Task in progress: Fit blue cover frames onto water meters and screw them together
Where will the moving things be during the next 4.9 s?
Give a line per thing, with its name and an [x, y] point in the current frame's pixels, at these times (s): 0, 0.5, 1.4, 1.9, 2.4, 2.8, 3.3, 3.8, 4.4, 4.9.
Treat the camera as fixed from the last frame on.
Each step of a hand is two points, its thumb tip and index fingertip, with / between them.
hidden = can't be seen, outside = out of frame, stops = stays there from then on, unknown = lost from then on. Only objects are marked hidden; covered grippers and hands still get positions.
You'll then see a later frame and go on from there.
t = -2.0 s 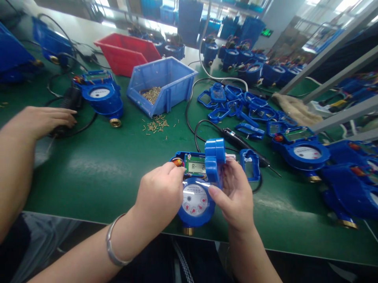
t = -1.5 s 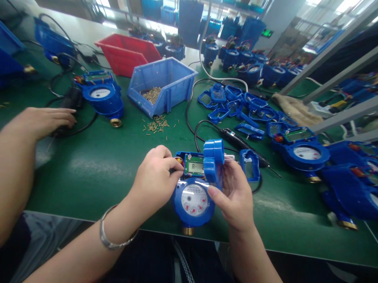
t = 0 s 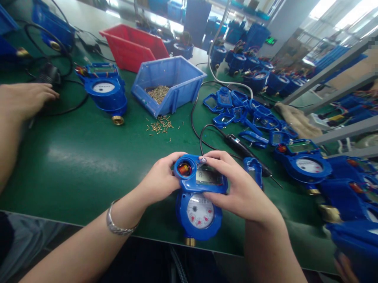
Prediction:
blue water meter with brass fittings: [199, 204] [199, 205] [201, 205] [201, 206] [200, 206] [208, 178] [181, 180] [176, 183] [176, 179] [179, 175]
blue meter cover with round socket: [201, 174] [202, 174] [200, 173] [200, 174] [200, 174] [188, 201] hidden hidden hidden hidden
left hand: [192, 180]/[195, 163] [194, 180]/[197, 161] [200, 179]/[190, 157] [199, 179]/[191, 157] [199, 178]/[195, 165] [192, 214]/[187, 148] [162, 186]/[171, 163] [167, 173]/[178, 174] [165, 166]/[178, 170] [163, 167]/[178, 165]
right hand: [206, 189]/[199, 161] [209, 190]/[199, 161] [217, 178]/[207, 155] [214, 154]/[203, 162] [214, 155]/[209, 164] [213, 210]/[219, 151] [204, 200]/[198, 173] [197, 200]/[190, 181] [188, 200]/[187, 176] [194, 201]/[203, 174]

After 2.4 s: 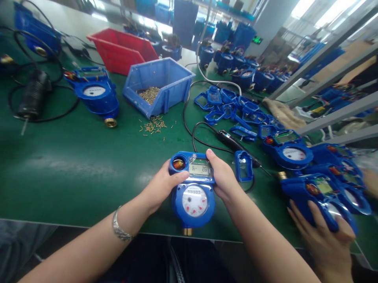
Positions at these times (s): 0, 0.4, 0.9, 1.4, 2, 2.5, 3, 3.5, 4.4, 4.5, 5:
blue water meter with brass fittings: [194, 197] [197, 168] [175, 174] [170, 176] [169, 173] [173, 169] [177, 173] [176, 173] [172, 180] [172, 181] [167, 177]
blue meter cover with round socket: [193, 167] [180, 189] hidden hidden hidden hidden hidden hidden hidden hidden hidden
left hand: [191, 170]/[188, 159] [184, 200]/[177, 142] [157, 181]/[164, 158] [161, 168]/[172, 170] [158, 162]/[171, 165] [156, 163]/[171, 160] [162, 169]/[174, 162] [160, 168]/[173, 163] [170, 180]/[175, 175] [170, 179]/[175, 174] [167, 172]/[174, 171]
right hand: [204, 149]/[200, 157] [202, 194]/[206, 143] [197, 191]/[188, 165] [191, 191]/[182, 172] [182, 192]/[178, 167] [187, 191]/[195, 167] [193, 188]/[197, 169] [195, 186]/[198, 169] [177, 186]/[177, 182] [178, 185]/[178, 181] [171, 171]/[172, 170]

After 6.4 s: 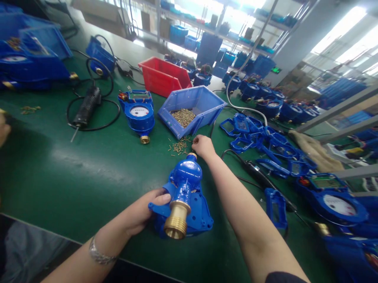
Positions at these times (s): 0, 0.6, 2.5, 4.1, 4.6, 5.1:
blue cover frames: [272, 167] [272, 167] [272, 167] [272, 167] [271, 158] [161, 149]
left hand: [175, 195]/[182, 196] [175, 197]/[183, 197] [145, 171]/[147, 180] [116, 158]/[110, 158] [127, 146]/[124, 153] unknown
right hand: [189, 139]/[190, 138] [209, 148]/[211, 148] [217, 203]/[217, 195] [276, 171]/[288, 161] [273, 160]/[278, 160] [175, 158]/[180, 151]

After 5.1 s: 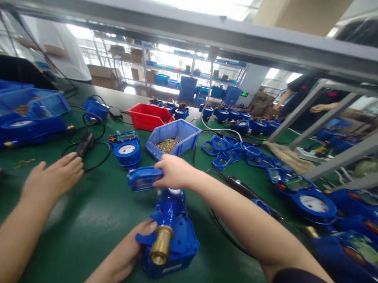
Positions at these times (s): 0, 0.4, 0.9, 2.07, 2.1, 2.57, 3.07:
blue water meter with brass fittings: [171, 226] [170, 224] [176, 215] hidden hidden [174, 215] [177, 217]
blue cover frames: [145, 178] [110, 181] [110, 181] hidden hidden hidden hidden
blue cover frames: [214, 145] [214, 145] [214, 144] [216, 139] [216, 139] [97, 176] [116, 158]
right hand: [156, 184]/[160, 178] [149, 153]/[155, 142] [215, 150]/[217, 145] [215, 145]/[218, 145] [215, 144]/[218, 144] [108, 178]/[117, 179] [121, 157]/[123, 152]

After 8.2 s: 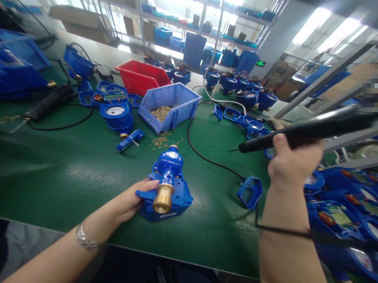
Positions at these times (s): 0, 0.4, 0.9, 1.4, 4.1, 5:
blue water meter with brass fittings: [167, 186] [171, 187] [172, 190] [173, 190] [166, 195] [189, 197]
black electric screwdriver: [304, 132] [268, 138] [224, 140] [225, 143] [200, 215] [270, 211]
left hand: [165, 184]/[169, 182] [167, 187]/[174, 184] [164, 192]/[172, 182] [165, 190]/[169, 181] [163, 194]/[169, 188] [180, 197]/[182, 186]
right hand: [275, 133]/[298, 117] [243, 142]/[248, 121] [197, 152]/[205, 140] [196, 154]/[203, 145] [191, 249]/[169, 217] [287, 199]/[295, 161]

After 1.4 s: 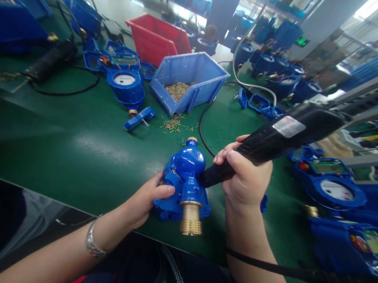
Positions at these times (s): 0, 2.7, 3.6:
blue water meter with brass fittings: [187, 186] [178, 190] [203, 195]
black electric screwdriver: [269, 141] [221, 226] outside
left hand: [178, 187]/[181, 173] [176, 191]/[182, 181] [196, 196]/[195, 179]
right hand: [226, 151]/[238, 140] [209, 269]/[187, 230] unknown

